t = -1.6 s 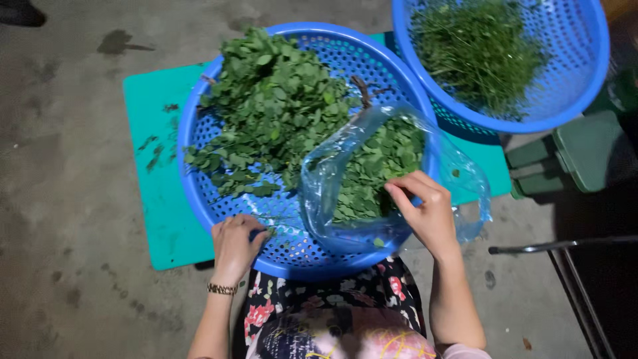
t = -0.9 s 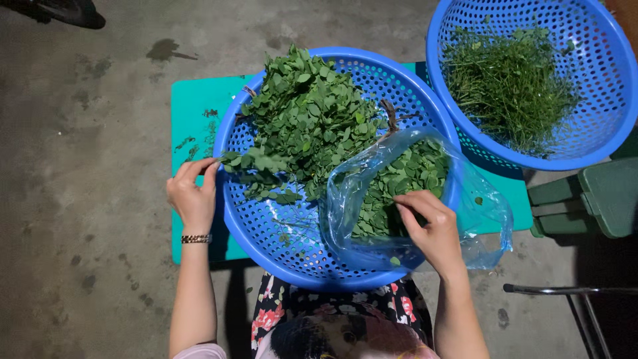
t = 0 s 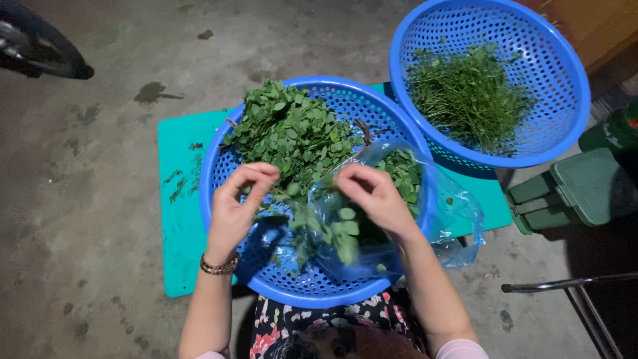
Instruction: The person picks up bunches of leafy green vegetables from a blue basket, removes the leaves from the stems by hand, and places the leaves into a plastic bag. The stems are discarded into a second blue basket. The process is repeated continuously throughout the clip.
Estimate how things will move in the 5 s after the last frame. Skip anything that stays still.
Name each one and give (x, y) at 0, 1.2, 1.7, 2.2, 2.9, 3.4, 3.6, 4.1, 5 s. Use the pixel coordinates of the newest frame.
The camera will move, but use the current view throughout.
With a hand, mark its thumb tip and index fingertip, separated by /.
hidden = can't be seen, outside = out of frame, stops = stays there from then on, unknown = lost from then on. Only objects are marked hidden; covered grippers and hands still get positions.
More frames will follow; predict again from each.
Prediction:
leafy green sprig: (317, 223) (333, 215) (314, 209) (355, 200) (350, 194) (301, 173) (273, 183) (222, 222) hidden
left hand: (269, 181)/(270, 180) (325, 190)/(319, 188) (277, 173)/(277, 168) (338, 188)/(339, 185) (339, 182)/(335, 180) (278, 154)/(276, 154) (243, 171)/(242, 169) (197, 234)/(194, 229) (260, 254)/(251, 249)
right hand: (337, 181)/(337, 186) (338, 202)/(337, 208) (379, 205)/(379, 188) (349, 202)/(351, 190) (346, 201)/(349, 197) (386, 207)/(390, 204) (389, 214)/(393, 192) (393, 207)/(397, 185) (391, 198)/(388, 190)

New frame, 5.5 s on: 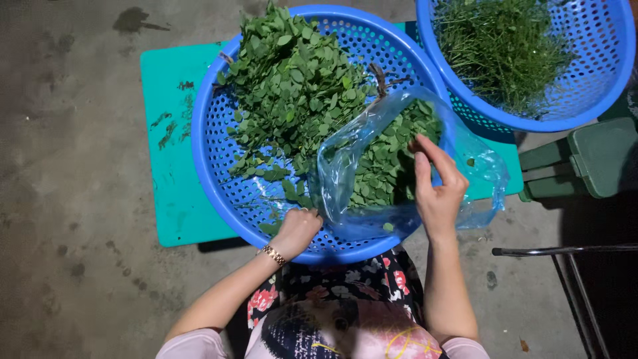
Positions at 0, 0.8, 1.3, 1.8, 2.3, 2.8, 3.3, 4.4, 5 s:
small leafy sprig: (293, 202) (348, 195) (351, 172) (260, 126) (288, 204) hidden hidden hidden hidden
leafy green sprig: hidden hidden hidden (259, 167) (259, 167) (259, 167) (253, 163) (340, 179) (332, 163)
left hand: (310, 226)/(312, 225) (325, 170)/(325, 161) (332, 160)/(332, 154) (242, 115)/(240, 113) (264, 199)/(262, 193) (238, 186)/(233, 180) (210, 172)/(207, 174) (323, 169)/(320, 161) (327, 145)/(326, 144)
right hand: (420, 154)/(421, 139) (376, 178)/(356, 160) (339, 167)/(331, 180) (384, 191)/(378, 207) (410, 166)/(410, 152) (399, 177)/(400, 159) (408, 186)/(402, 158) (340, 176)/(336, 165) (343, 167)/(346, 165)

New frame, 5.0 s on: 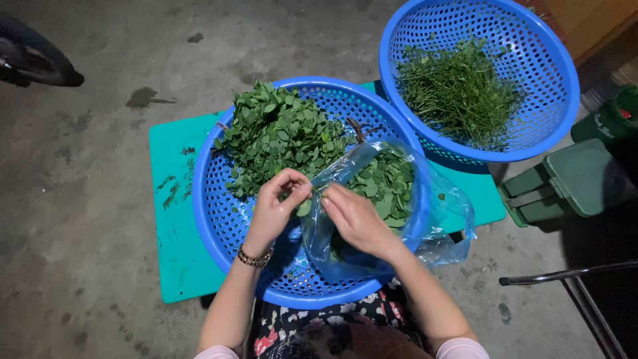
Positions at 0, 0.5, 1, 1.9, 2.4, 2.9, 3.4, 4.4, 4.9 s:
leafy green sprig: (314, 201) (302, 185) (350, 194) (238, 239) (275, 248) stops
left hand: (310, 187)/(309, 186) (279, 171)/(279, 168) (326, 188)/(327, 183) (214, 225)/(211, 221) (270, 261)/(263, 252) (258, 200)/(247, 200) (261, 220)/(257, 217) (254, 266)/(254, 250) (223, 205)/(225, 201)
right hand: (324, 204)/(327, 202) (379, 192)/(376, 200) (353, 204)/(355, 187) (385, 202)/(384, 186) (386, 202)/(382, 190) (394, 211)/(382, 200) (356, 213)/(350, 196) (361, 230)/(358, 208) (365, 227)/(369, 213)

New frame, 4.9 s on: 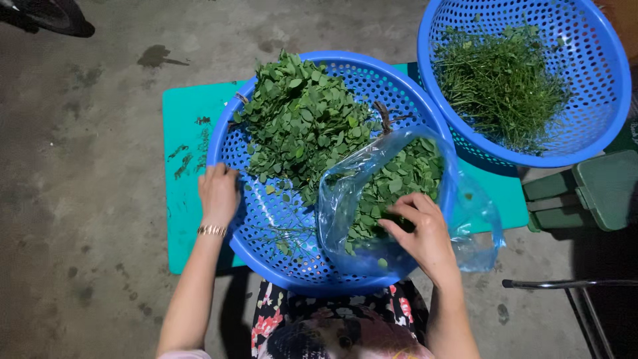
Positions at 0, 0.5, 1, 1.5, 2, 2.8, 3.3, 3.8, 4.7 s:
leafy green sprig: (267, 168) (276, 167) (334, 196) (334, 210) (330, 203) (356, 219) (351, 229) (305, 226) (278, 235)
left hand: (235, 182)/(237, 179) (251, 174)/(250, 170) (304, 216)/(305, 207) (318, 207)/(315, 202) (329, 214)/(323, 208) (330, 224)/(331, 222) (337, 229)/(334, 226) (285, 220)/(282, 217) (255, 230)/(255, 226)
right hand: (384, 224)/(390, 210) (389, 213)/(393, 207) (357, 219)/(367, 204) (347, 232)/(358, 230) (338, 219)/(340, 210) (382, 213)/(372, 208) (347, 233)/(347, 222) (375, 224)/(375, 209) (377, 222)/(378, 211)

